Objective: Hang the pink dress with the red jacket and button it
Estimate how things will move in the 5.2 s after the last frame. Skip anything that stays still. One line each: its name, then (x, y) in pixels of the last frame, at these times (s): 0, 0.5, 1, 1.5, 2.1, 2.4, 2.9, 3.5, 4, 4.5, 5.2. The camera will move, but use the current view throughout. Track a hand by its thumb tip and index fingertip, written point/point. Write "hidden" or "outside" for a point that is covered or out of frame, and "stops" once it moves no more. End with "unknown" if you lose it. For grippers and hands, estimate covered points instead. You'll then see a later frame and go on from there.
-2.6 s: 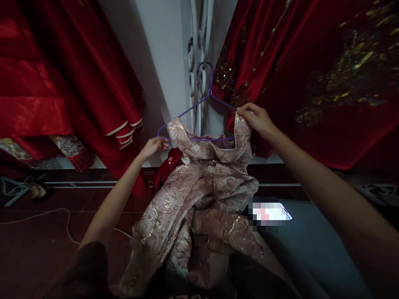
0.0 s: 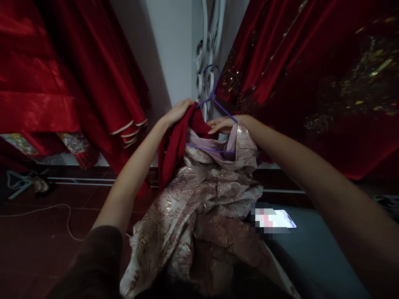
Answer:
red jacket with gold clasps: (178, 140) (190, 128) (199, 123) (205, 124) (208, 125) (207, 125) (206, 135) stops
left hand: (194, 99)/(194, 106) (189, 107)/(190, 107) (193, 113)/(189, 109) (196, 113)/(191, 109) (202, 117)/(197, 116) (198, 118)/(192, 117) (204, 149)/(203, 142) (203, 152)/(198, 150) (206, 154)/(202, 151) (206, 154)/(205, 150) (206, 150)/(208, 147)
right hand: (208, 133)/(206, 131) (229, 116)/(227, 111) (271, 126)/(273, 113) (232, 140)/(234, 130) (221, 129)/(224, 127) (199, 134)/(204, 129) (207, 157)/(208, 148) (208, 151)/(202, 147) (208, 150)/(202, 143) (208, 150)/(205, 146) (209, 149)/(207, 144)

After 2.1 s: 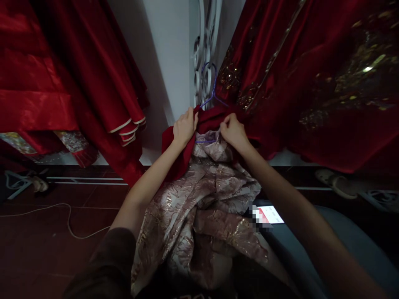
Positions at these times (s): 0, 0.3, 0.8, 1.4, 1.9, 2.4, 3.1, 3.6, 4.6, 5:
red jacket with gold clasps: (206, 122) (204, 122) (203, 132) stops
left hand: (199, 114)/(195, 113) (195, 115)/(189, 115) (202, 146)/(201, 139) (201, 149)/(196, 147) (204, 151)/(200, 149) (204, 151)/(202, 147) (204, 147)/(206, 144) (207, 146)/(204, 143) (206, 145)/(206, 145) (203, 147)/(203, 144)
right hand: (219, 126)/(221, 125) (197, 131)/(202, 127) (205, 154)/(206, 145) (206, 148)/(199, 144) (206, 147)/(200, 141) (206, 148)/(203, 143) (207, 146)/(205, 142) (207, 144)/(204, 140) (207, 146)/(203, 140) (204, 143)/(202, 139)

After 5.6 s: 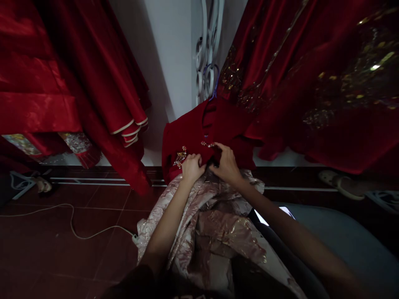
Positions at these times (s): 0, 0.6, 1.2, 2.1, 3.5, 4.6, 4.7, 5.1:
left hand: (203, 165)/(202, 163) (209, 168)/(208, 152) (216, 171)/(208, 156) (252, 166)/(243, 169) (246, 188)/(240, 186) (187, 157)/(182, 151) stops
right hand: (213, 163)/(215, 145) (248, 149)/(247, 149) (211, 157)/(210, 153) (207, 143)/(208, 140) (222, 144)/(226, 134) (203, 164)/(205, 162) (203, 162)/(205, 160) (191, 154)/(191, 151)

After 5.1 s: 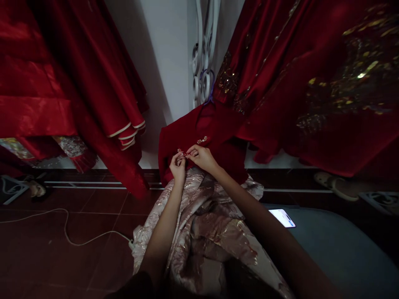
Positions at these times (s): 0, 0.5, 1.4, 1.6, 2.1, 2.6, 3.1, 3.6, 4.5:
left hand: (184, 157)/(181, 153) (183, 156)/(181, 153) (180, 162)/(180, 156) (184, 166)/(184, 163) (181, 171)/(177, 165) (180, 171)/(178, 167) (196, 167)/(196, 165) (198, 171)/(195, 169) (199, 173)/(198, 171)
right hand: (188, 157)/(188, 154) (186, 155)/(185, 154) (192, 157)/(188, 156) (205, 164)/(202, 164) (203, 174)/(204, 169) (202, 178)/(202, 175) (201, 165)/(203, 162) (202, 164)/(201, 163) (201, 167)/(200, 165)

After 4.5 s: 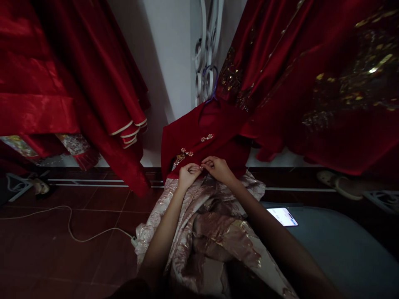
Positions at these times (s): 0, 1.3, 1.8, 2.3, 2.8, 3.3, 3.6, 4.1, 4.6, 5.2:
left hand: (202, 171)/(200, 169) (201, 175)/(202, 174) (204, 173)/(199, 174) (200, 174)/(200, 173) (198, 175)/(199, 173) (200, 174)/(199, 173) (196, 165)/(194, 163) (187, 155)/(189, 153) (204, 148)/(204, 147) (210, 144)/(210, 141)
right hand: (204, 165)/(202, 164) (202, 169)/(202, 167) (216, 163)/(214, 161) (213, 167)/(209, 165) (204, 172)/(204, 170) (202, 174)/(203, 170) (204, 173)/(203, 172) (210, 178)/(207, 176) (217, 185)/(213, 183) (220, 188)/(216, 186)

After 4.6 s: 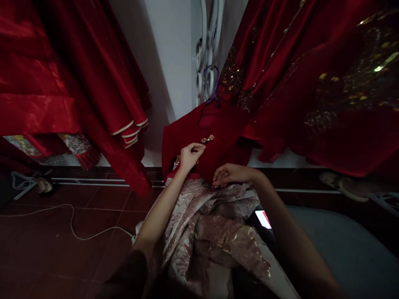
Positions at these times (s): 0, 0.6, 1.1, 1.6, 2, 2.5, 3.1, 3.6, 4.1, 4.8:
pink brocade dress: (201, 211) (201, 211) (201, 211) (201, 211) (201, 211) (201, 211) (201, 211) (206, 205) stops
red jacket with gold clasps: (207, 141) (208, 141) (208, 142) (208, 143) (207, 130) (212, 122) (209, 128) (174, 168) (172, 170) (172, 170)
purple wire hanger: (215, 96) (215, 96) (215, 96) (215, 96) (215, 96) (215, 96) (215, 96) (215, 96) (218, 104) (218, 106)
left hand: (205, 148)/(205, 147) (210, 144)/(211, 141) (212, 141)/(211, 140) (208, 137)/(210, 134) (186, 132)/(185, 117) (179, 130)/(178, 119) (166, 131)/(168, 136) (178, 157)/(175, 145) (181, 130)/(183, 126) (181, 126)/(176, 128)
right hand: (218, 186)/(214, 183) (221, 188)/(216, 187) (220, 187)/(216, 185) (214, 136)/(210, 133) (211, 128)/(228, 122) unknown

